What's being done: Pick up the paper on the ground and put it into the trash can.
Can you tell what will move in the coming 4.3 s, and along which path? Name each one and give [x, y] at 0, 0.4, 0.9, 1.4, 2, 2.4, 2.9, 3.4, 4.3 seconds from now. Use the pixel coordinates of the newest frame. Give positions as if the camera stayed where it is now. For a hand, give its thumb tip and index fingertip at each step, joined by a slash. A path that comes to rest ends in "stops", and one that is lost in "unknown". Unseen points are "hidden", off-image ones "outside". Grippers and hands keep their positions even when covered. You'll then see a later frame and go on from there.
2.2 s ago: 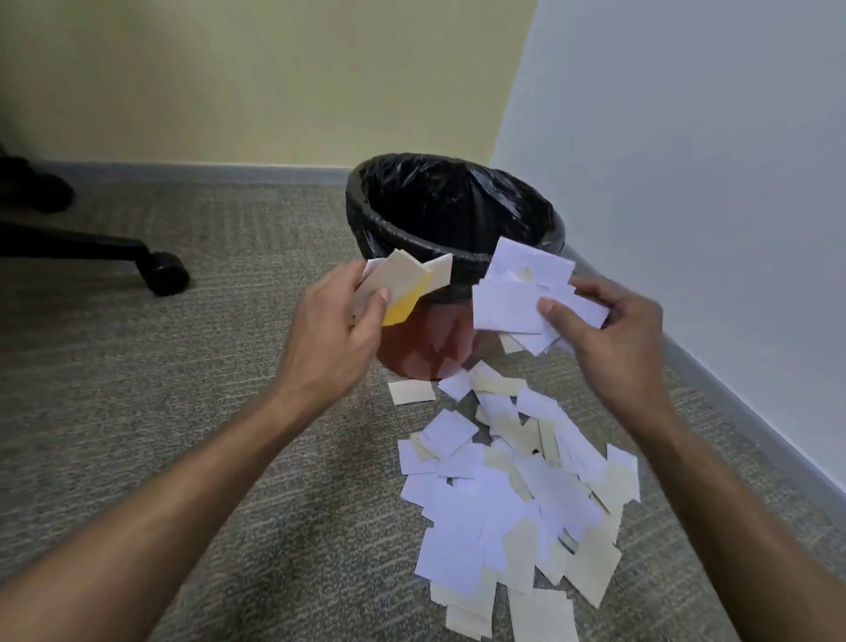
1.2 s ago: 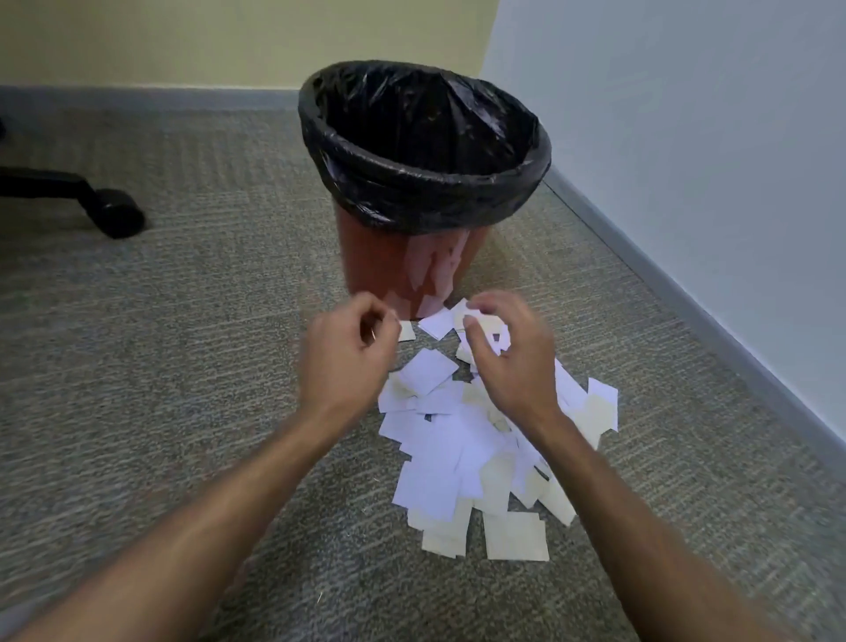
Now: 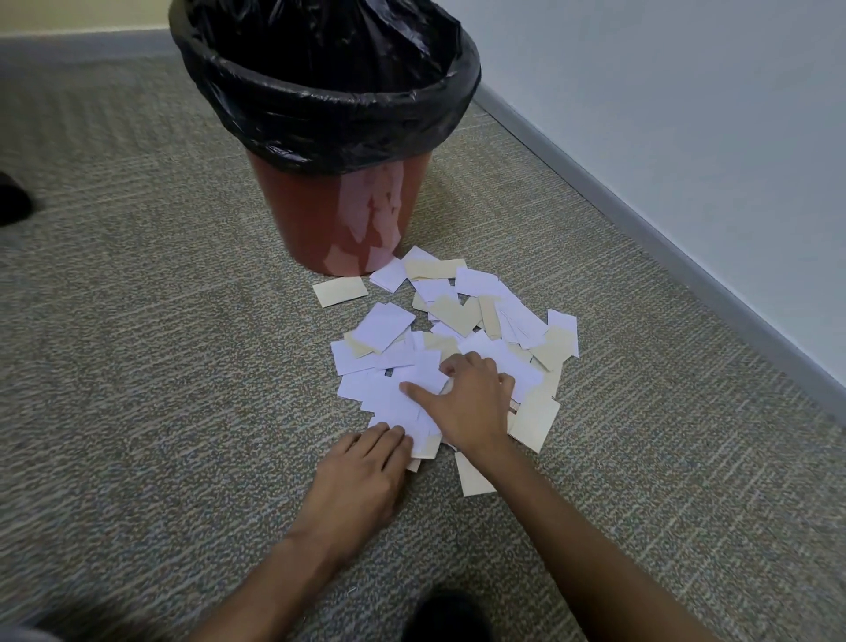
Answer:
bunch of cream and white paper scraps: [415, 446] [395, 435] [364, 333] outside hidden hidden hidden hidden hidden
bunch of white paper scraps: [422, 387] [418, 383] [477, 298] outside hidden hidden hidden hidden hidden
small bunch of cream paper scraps: hidden hidden hidden [444, 417] [444, 417] [444, 417] [448, 418] [467, 372] [447, 380]
small bunch of white paper scraps: hidden hidden hidden [384, 351] [384, 351] [384, 351] [384, 351] [384, 351] [393, 335]
left hand: [397, 475]/[404, 445] [367, 453]/[375, 439] [329, 338]/[330, 346] outside [308, 215]/[308, 224] [393, 440]/[382, 438] [390, 444]/[380, 428] [393, 394]/[394, 333] [383, 336]/[379, 333]
right hand: [406, 381]/[439, 368] [402, 385]/[427, 363] [479, 293]/[489, 299] outside [469, 225]/[465, 228] [473, 403]/[474, 387] [442, 417]/[459, 393] [469, 361]/[466, 363] [448, 372]/[448, 354]

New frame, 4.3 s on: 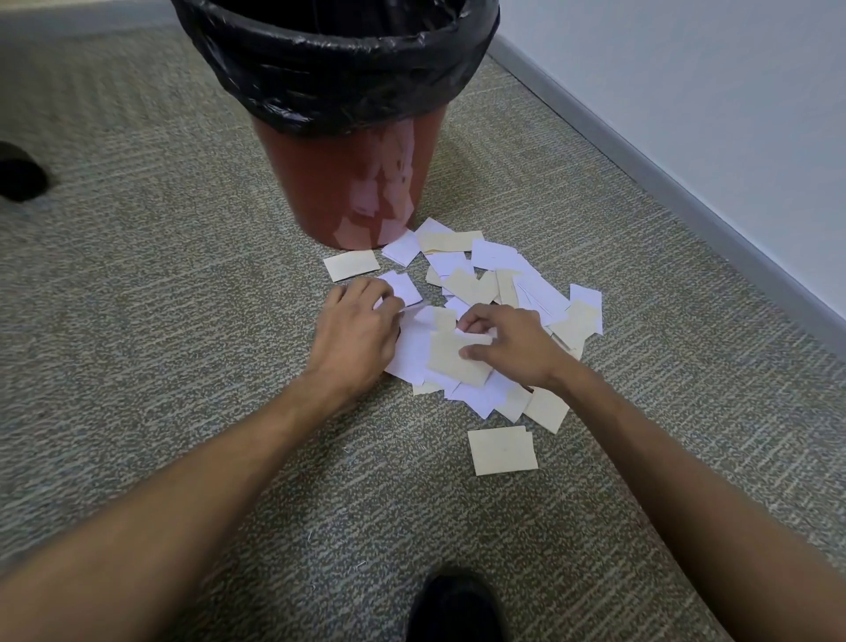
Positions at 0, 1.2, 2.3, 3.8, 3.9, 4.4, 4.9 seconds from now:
cream and white paper pieces: [502, 450] [502, 450] [509, 433] [429, 330] [418, 337] [417, 348] [447, 206]
cream and white paper slips: hidden [427, 345] [427, 345] [351, 348] [349, 352] [350, 350] [366, 244]
left hand: [393, 310]/[390, 307] [329, 64]/[323, 64] [436, 387]/[421, 336] [330, 344]/[325, 331] [344, 341]/[330, 334] [345, 359]/[330, 347] [354, 252]/[343, 237]
right hand: [461, 348]/[462, 330] [465, 103]/[473, 94] [506, 423]/[508, 415] [426, 324]/[433, 320] [415, 336]/[427, 326] [410, 343]/[422, 318] [458, 198]/[468, 199]

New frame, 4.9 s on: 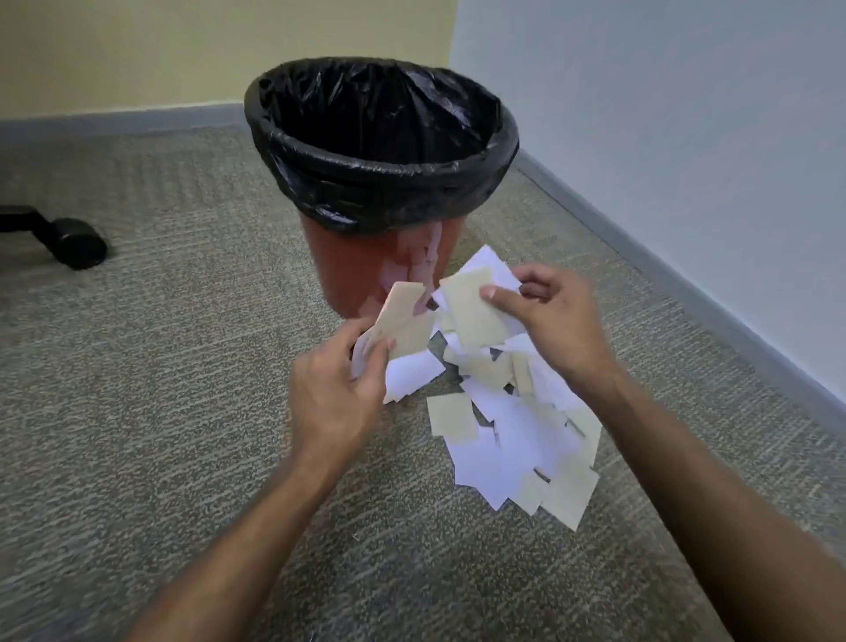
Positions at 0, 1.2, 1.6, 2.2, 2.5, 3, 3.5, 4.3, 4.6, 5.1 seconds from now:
small stack of white paper scraps: [460, 426] [460, 426] [460, 426] [470, 422] [459, 407] [385, 411] [393, 433] [395, 431] [383, 419] [351, 71]
bunch of cream and white paper scraps: [566, 487] [566, 487] [566, 487] [576, 452] [525, 431] [504, 451] [483, 416] [466, 414] [455, 401] outside
left hand: [386, 335]/[377, 319] [459, 486]/[446, 454] [485, 490]/[461, 430] [462, 437]/[476, 406] [421, 434]/[443, 402] [366, 413]/[360, 384] [368, 439]/[379, 403] [370, 427]/[379, 399] [362, 415]/[366, 391] [328, 76]/[330, 46]
right hand: [484, 290]/[492, 291] [537, 460]/[537, 440] [545, 488]/[565, 457] [593, 437]/[610, 415] [533, 414]/[543, 401] [485, 467]/[502, 420] [490, 409]/[486, 404] [465, 407]/[471, 380] [475, 387]/[489, 396] [525, 88]/[536, 80]

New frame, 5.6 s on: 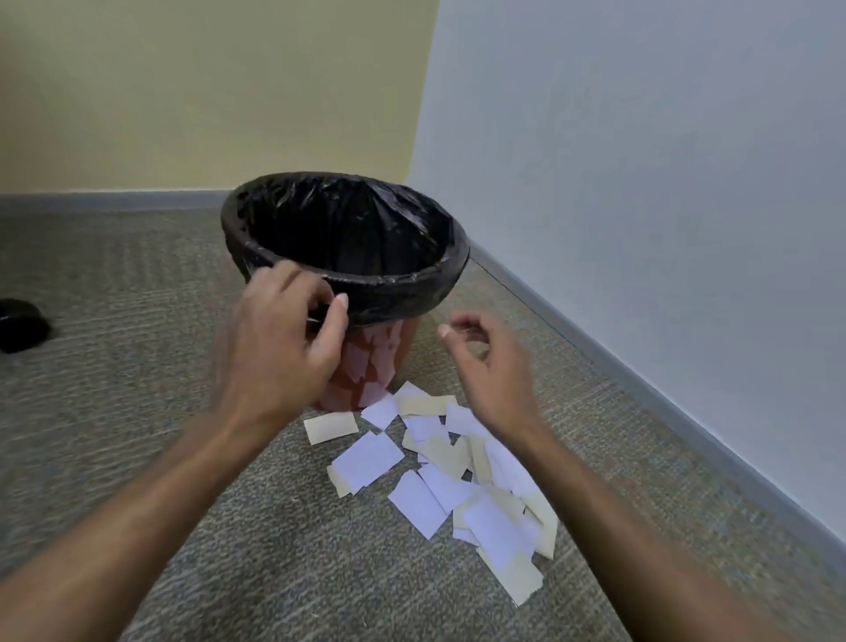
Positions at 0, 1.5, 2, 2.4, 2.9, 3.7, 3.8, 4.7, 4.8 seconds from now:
stack of cream and white paper slips: [330, 426] [340, 430] [343, 436] [347, 441] [346, 457] [399, 387] [414, 337] hidden hidden
few white paper pieces: [419, 503] [419, 497] [398, 404] [387, 417] [385, 431] [468, 329] [501, 282] hidden hidden
left hand: [341, 294]/[327, 308] [337, 427]/[328, 425] [339, 433]/[326, 426] [341, 436]/[331, 416] [343, 451]/[331, 447] [400, 387]/[395, 378] [413, 343]/[408, 334] [418, 352]/[411, 349] [435, 412]/[429, 411]
right hand: [443, 326]/[447, 322] [404, 505]/[410, 478] [398, 396]/[407, 381] [384, 416]/[394, 390] [378, 434]/[394, 426] [485, 311]/[497, 312] [513, 271]/[526, 271] [483, 371]/[482, 369] [492, 432]/[493, 427]

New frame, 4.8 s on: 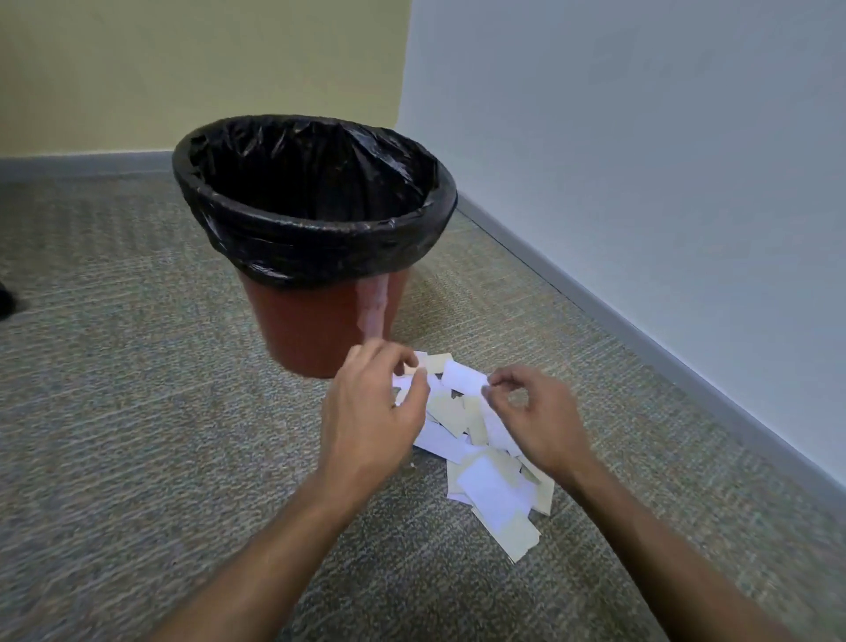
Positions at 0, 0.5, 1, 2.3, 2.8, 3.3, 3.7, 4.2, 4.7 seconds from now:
long cream and white paper scraps: [501, 510] [501, 510] [514, 511] [437, 505] [417, 515] [412, 519] [415, 472] [318, 107] hidden
bunch of cream paper scraps: [545, 463] [545, 463] [544, 463] [497, 524] [495, 524] [495, 527] [517, 476] [419, 152] hidden
left hand: [423, 370]/[416, 369] [504, 528]/[519, 463] [479, 492]/[496, 458] [436, 519]/[428, 521] [415, 532]/[415, 533] [408, 526]/[406, 523] [414, 465]/[415, 447] [320, 105]/[319, 141] [301, 124]/[278, 147]
right hand: [486, 390]/[488, 386] [531, 487]/[539, 459] [544, 470]/[569, 452] [492, 495]/[493, 482] [483, 537]/[492, 488] [481, 535]/[493, 523] [520, 464]/[510, 466] [426, 171]/[441, 164] [406, 138]/[423, 136]

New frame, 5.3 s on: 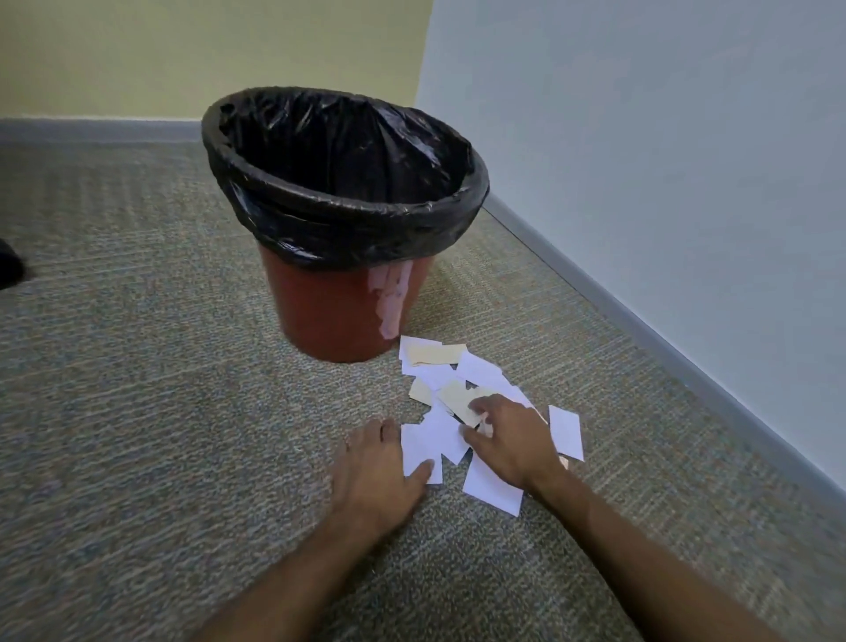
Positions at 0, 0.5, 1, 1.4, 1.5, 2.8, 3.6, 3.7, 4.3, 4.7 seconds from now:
white and cream paper scraps: [423, 453] [436, 471] [450, 455] [463, 442] [464, 441] [449, 374] [512, 212] [484, 122] hidden hidden
few white paper pieces: [492, 486] [496, 477] [517, 415] [475, 402] [470, 401] [486, 373] [606, 187] [592, 85] hidden hidden
white paper slip: [566, 432] [566, 432] [566, 432] [566, 432] [566, 432] [566, 432] [566, 432] [566, 432] [566, 432] [526, 409]
left hand: [430, 449]/[394, 423] [425, 455]/[418, 441] [444, 467]/[425, 463] [458, 448]/[450, 434] [457, 448]/[451, 432] [423, 385]/[427, 382] [483, 230]/[493, 175] [459, 152]/[469, 73] [401, 202]/[391, 176] [473, 447]/[454, 434]
right hand: [464, 424]/[472, 402] [493, 491]/[490, 448] [517, 416]/[518, 425] [470, 407]/[479, 411] [464, 410]/[476, 408] [487, 381]/[487, 367] [585, 180]/[606, 195] [575, 107]/[598, 120] [487, 234]/[489, 235] [519, 415]/[530, 391]

